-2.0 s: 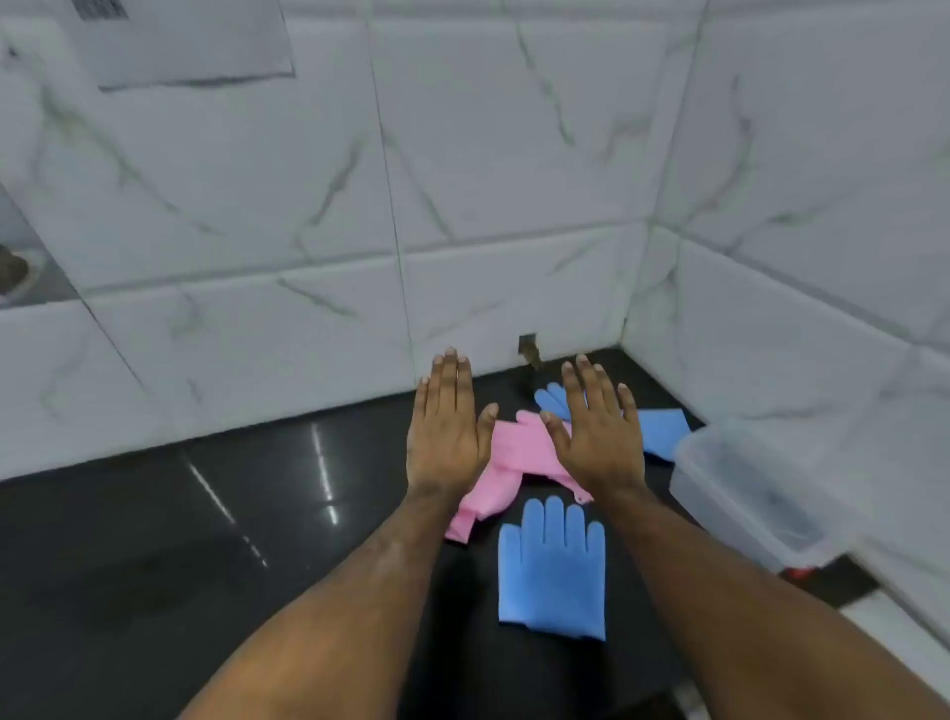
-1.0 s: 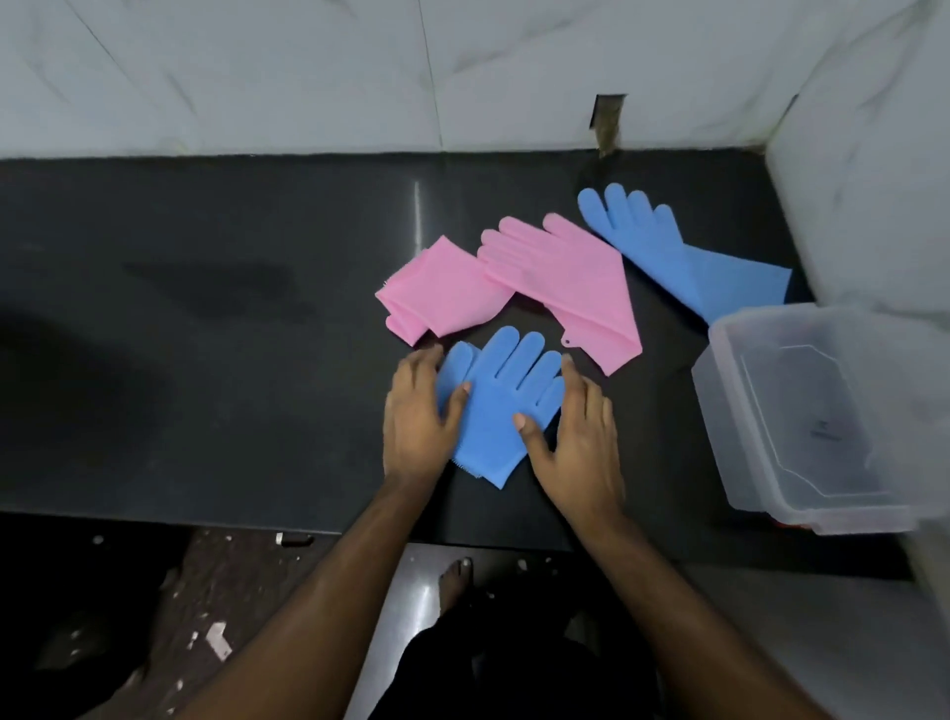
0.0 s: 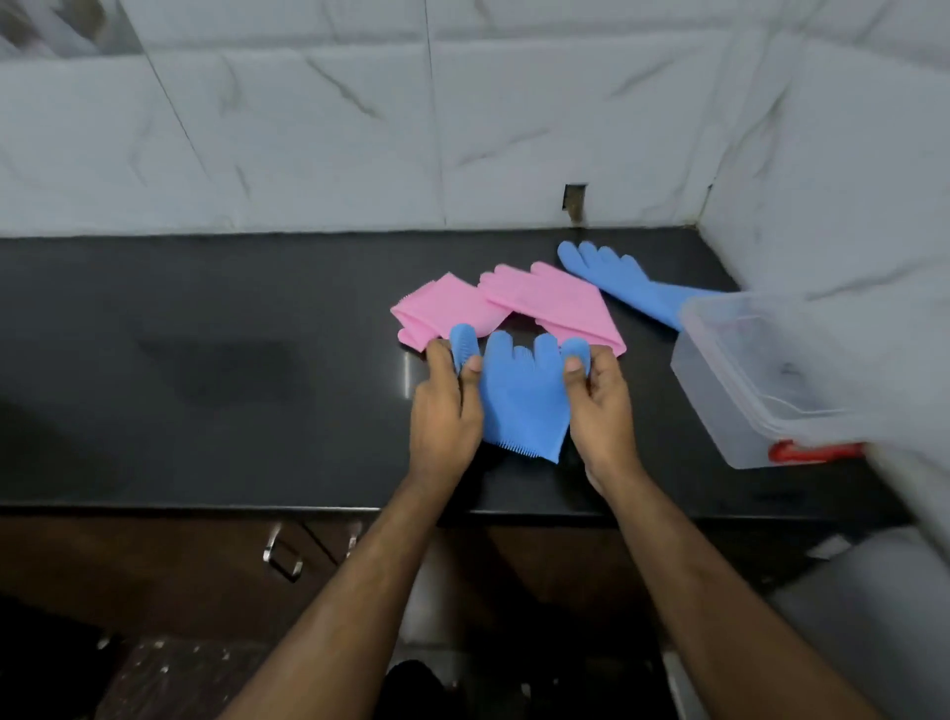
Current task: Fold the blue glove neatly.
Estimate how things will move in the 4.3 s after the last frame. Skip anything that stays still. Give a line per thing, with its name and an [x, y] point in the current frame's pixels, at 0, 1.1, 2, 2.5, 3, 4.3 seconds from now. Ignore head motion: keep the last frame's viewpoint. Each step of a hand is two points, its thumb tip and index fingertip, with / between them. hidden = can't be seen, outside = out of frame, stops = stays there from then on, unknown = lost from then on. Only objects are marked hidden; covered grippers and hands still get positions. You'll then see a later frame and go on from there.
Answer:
blue rubber glove: [522, 398] [548, 479] [538, 451] [538, 451] [538, 451] [530, 530]
blue rubber glove: [638, 290] [638, 290] [638, 290] [595, 273] [553, 279] [526, 447]
left hand: [471, 357]/[462, 366] [508, 429]/[489, 379] [531, 319]/[531, 311] [551, 306]/[538, 337] [516, 285]/[516, 332] [489, 427]/[493, 400]
right hand: [569, 352]/[563, 359] [558, 423]/[563, 375] [626, 313]/[627, 334] [603, 287]/[610, 270] [567, 279]/[584, 233] [571, 366]/[570, 345]

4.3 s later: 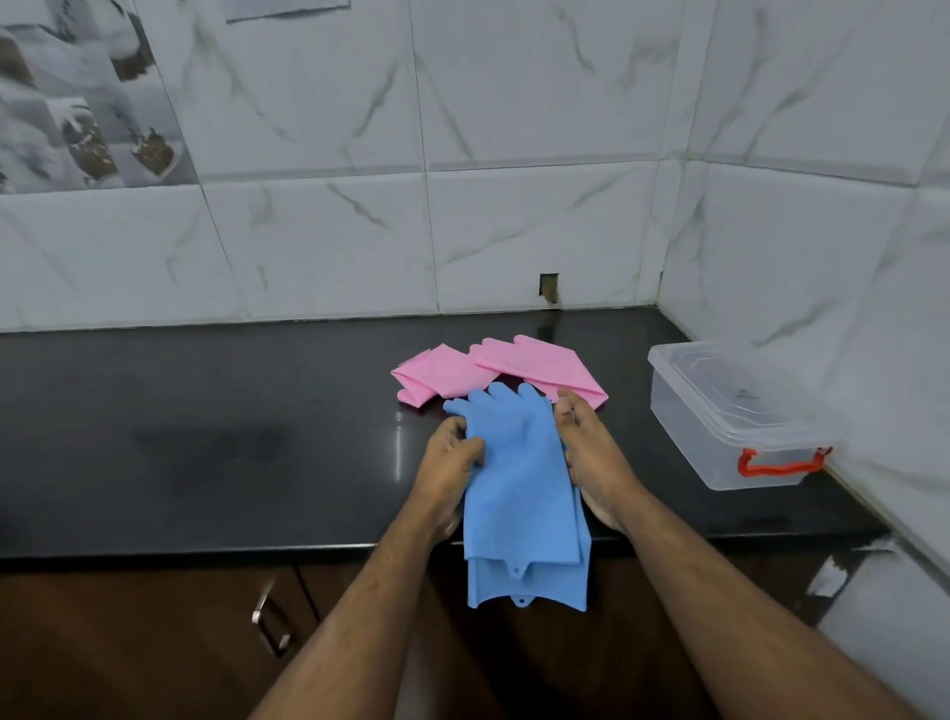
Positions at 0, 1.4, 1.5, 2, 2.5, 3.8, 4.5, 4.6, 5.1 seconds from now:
blue rubber glove: [530, 579] [532, 503] [530, 502] [530, 505] [529, 503] hidden hidden hidden hidden
blue rubber glove: [520, 478] [524, 484] [524, 480] [525, 487] [524, 485] [522, 493] [529, 507] [529, 507] [526, 500]
left hand: [484, 461]/[487, 438] [487, 419]/[477, 391] [484, 413]/[480, 389] [482, 400]/[482, 399] [471, 421]/[473, 394] [488, 395]/[480, 388] [479, 406]/[478, 390] [477, 404]/[475, 390] [454, 400]/[459, 394]
right hand: [556, 398]/[554, 387] [535, 418]/[521, 390] [539, 415]/[526, 387] [546, 403]/[549, 395] [552, 406]/[550, 389] [558, 396]/[563, 404] [549, 397]/[545, 416] [550, 398]/[544, 411] [550, 391]/[553, 412]

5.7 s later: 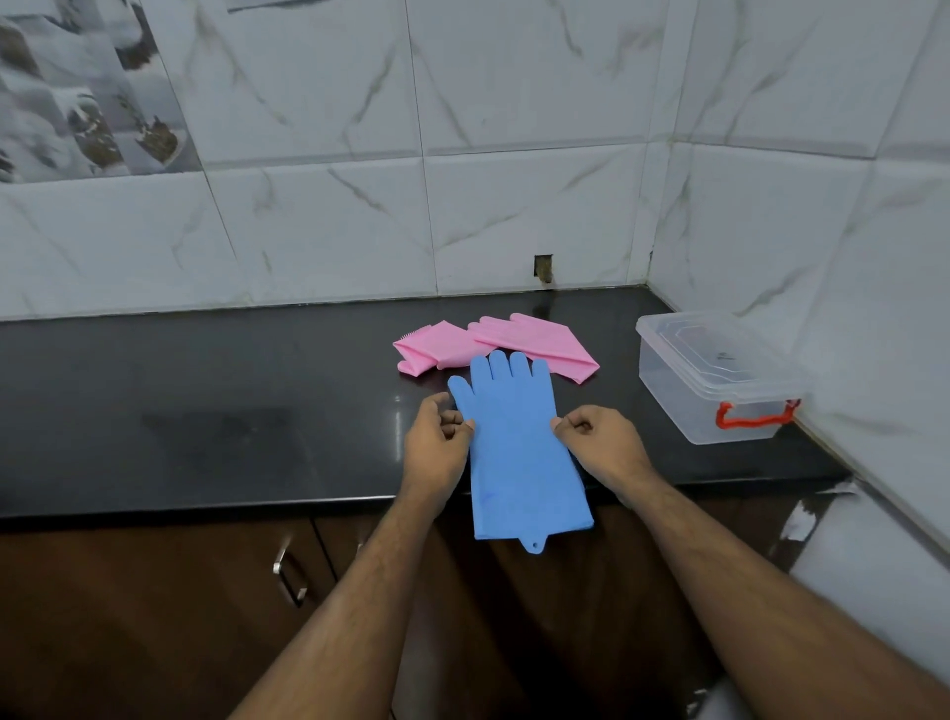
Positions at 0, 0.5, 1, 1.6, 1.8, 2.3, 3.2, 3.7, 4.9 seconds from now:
blue rubber glove: hidden [526, 464] [523, 461] [528, 468] [530, 470] [535, 477] [540, 525] [536, 519] hidden
blue rubber glove: [521, 450] [523, 450] [520, 449] [521, 456] [516, 458] [531, 469] [536, 510] [536, 496] [526, 467]
left hand: [464, 419]/[449, 396] [473, 428]/[451, 400] [480, 442]/[460, 427] [481, 508]/[463, 485] [479, 515]/[479, 502] [517, 523]/[525, 503] [516, 568]/[484, 495] [488, 533]/[502, 501] [478, 476]/[486, 467]
right hand: [553, 420]/[560, 436] [557, 430]/[564, 426] [563, 449]/[566, 443] [584, 505]/[587, 478] [589, 508]/[581, 488] [570, 568]/[609, 505] [597, 541]/[592, 517] [609, 539]/[609, 511] [583, 451]/[569, 444]

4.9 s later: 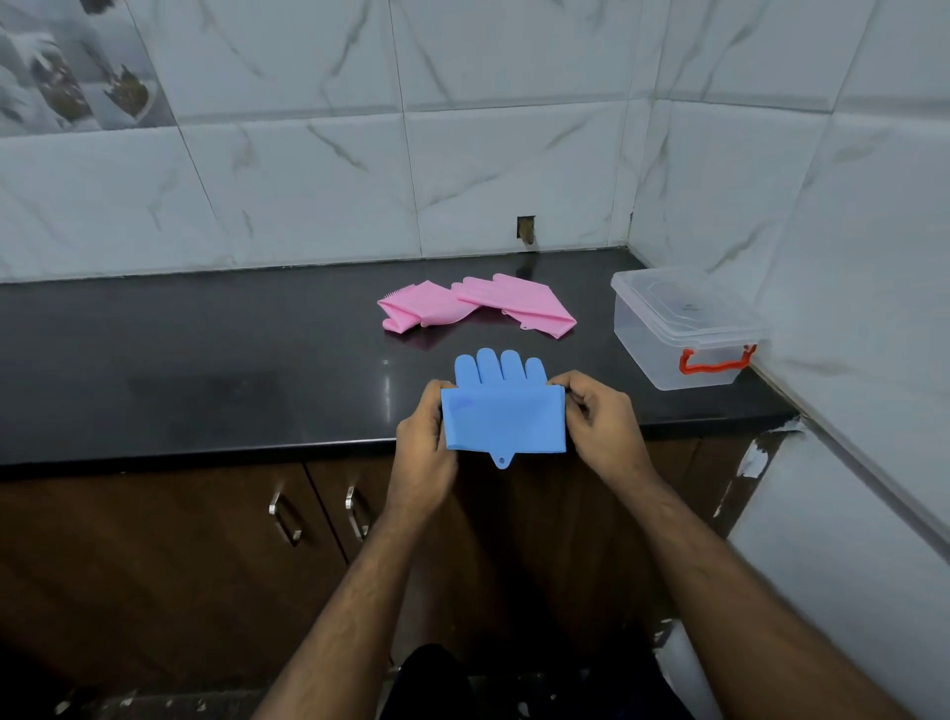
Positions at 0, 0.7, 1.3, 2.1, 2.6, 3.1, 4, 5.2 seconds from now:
blue rubber glove: hidden [498, 404] [501, 404] [500, 401] [494, 410] [496, 410] [503, 410] [474, 394]
blue rubber glove: [503, 410] [497, 401] [501, 400] [501, 398] [495, 407] [495, 407] [503, 405] [473, 379]
left hand: [459, 419]/[466, 409] [443, 396]/[437, 413] [467, 391]/[452, 417] [466, 421]/[461, 449] [478, 460]/[459, 440] [470, 446]/[448, 447] [470, 429]/[486, 441] [451, 374]/[440, 381]
right hand: [556, 395]/[544, 389] [539, 383]/[564, 403] [537, 377]/[569, 402] [585, 418]/[586, 407] [547, 433]/[569, 411] [561, 403]/[563, 428] [536, 414]/[529, 425] [520, 359]/[536, 341]

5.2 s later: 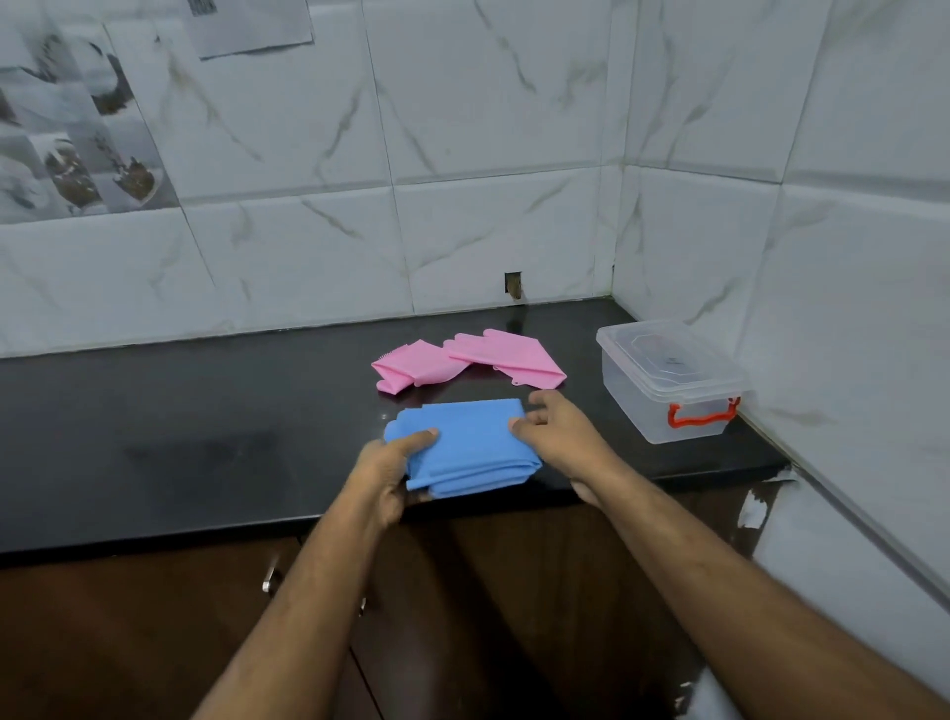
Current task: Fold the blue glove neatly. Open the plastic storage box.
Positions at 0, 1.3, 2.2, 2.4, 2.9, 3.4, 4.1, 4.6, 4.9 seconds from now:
blue rubber glove: [468, 457] [431, 468] stops
blue rubber glove: [466, 442] [430, 459] stops
clear plastic storage box with red handles: [669, 390] [678, 385] [646, 397] [630, 391] [615, 377] [603, 418] [583, 414] stops
clear plastic box lid: [674, 359] [683, 359] [650, 367] [636, 363] [619, 351] [603, 383] [584, 381] stops
left hand: [444, 439]/[433, 445] [687, 418]/[647, 387] [631, 374]/[637, 385] [609, 368]/[574, 378] [607, 375]/[564, 340] [556, 370]/[525, 363] [537, 389]/[498, 376] [565, 406]/[517, 376] [562, 405]/[510, 377]
right hand: [511, 421]/[527, 401] [680, 431]/[706, 389] [669, 409]/[719, 398] [658, 407]/[703, 391] [601, 425]/[642, 371] [663, 391]/[667, 397] [653, 385]/[654, 386] [645, 392]/[661, 374] [639, 390]/[655, 382]

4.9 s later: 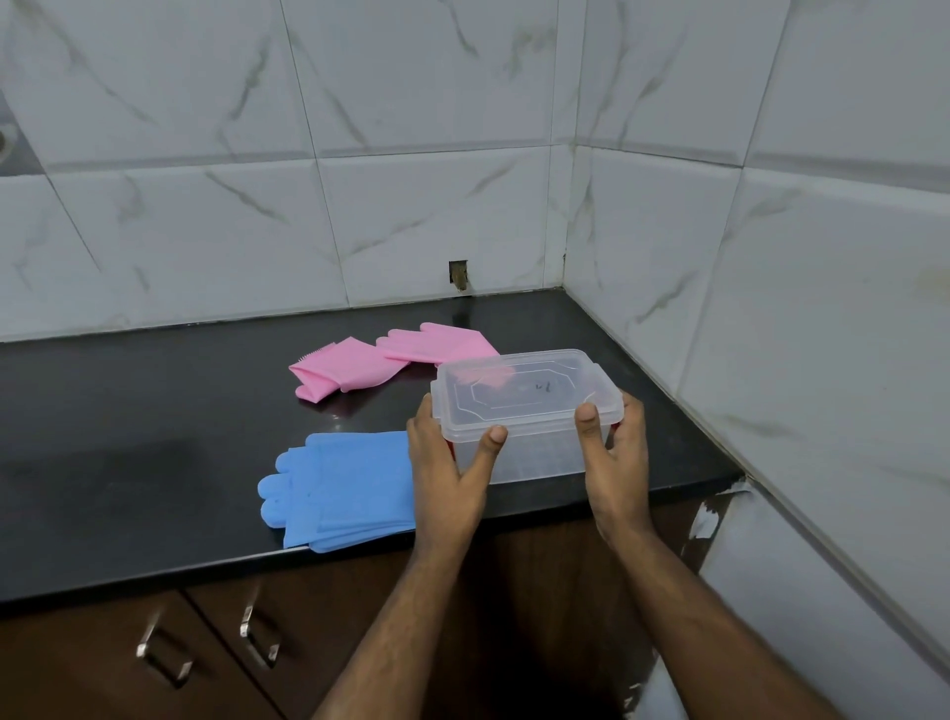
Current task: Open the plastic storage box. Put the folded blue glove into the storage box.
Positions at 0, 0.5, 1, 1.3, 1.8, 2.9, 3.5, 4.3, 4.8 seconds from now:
clear plastic box lid: [527, 392] [522, 388] [520, 380] [523, 380] [467, 404] [104, 561] [139, 517] [143, 524] [143, 524]
left hand: [499, 421]/[442, 386] [499, 416]/[442, 382] [487, 413]/[427, 377] [480, 404]/[426, 373] [397, 434]/[357, 408] [52, 626]/[53, 602] [18, 619]/[101, 577] [326, 550]/[318, 517] [330, 589]/[271, 526]
right hand: [586, 402]/[605, 389] [582, 398]/[601, 377] [602, 404]/[609, 374] [600, 407]/[612, 375] [606, 438]/[592, 387] [138, 618]/[107, 605] [173, 586]/[132, 556] [402, 511]/[421, 482] [405, 478]/[402, 517]

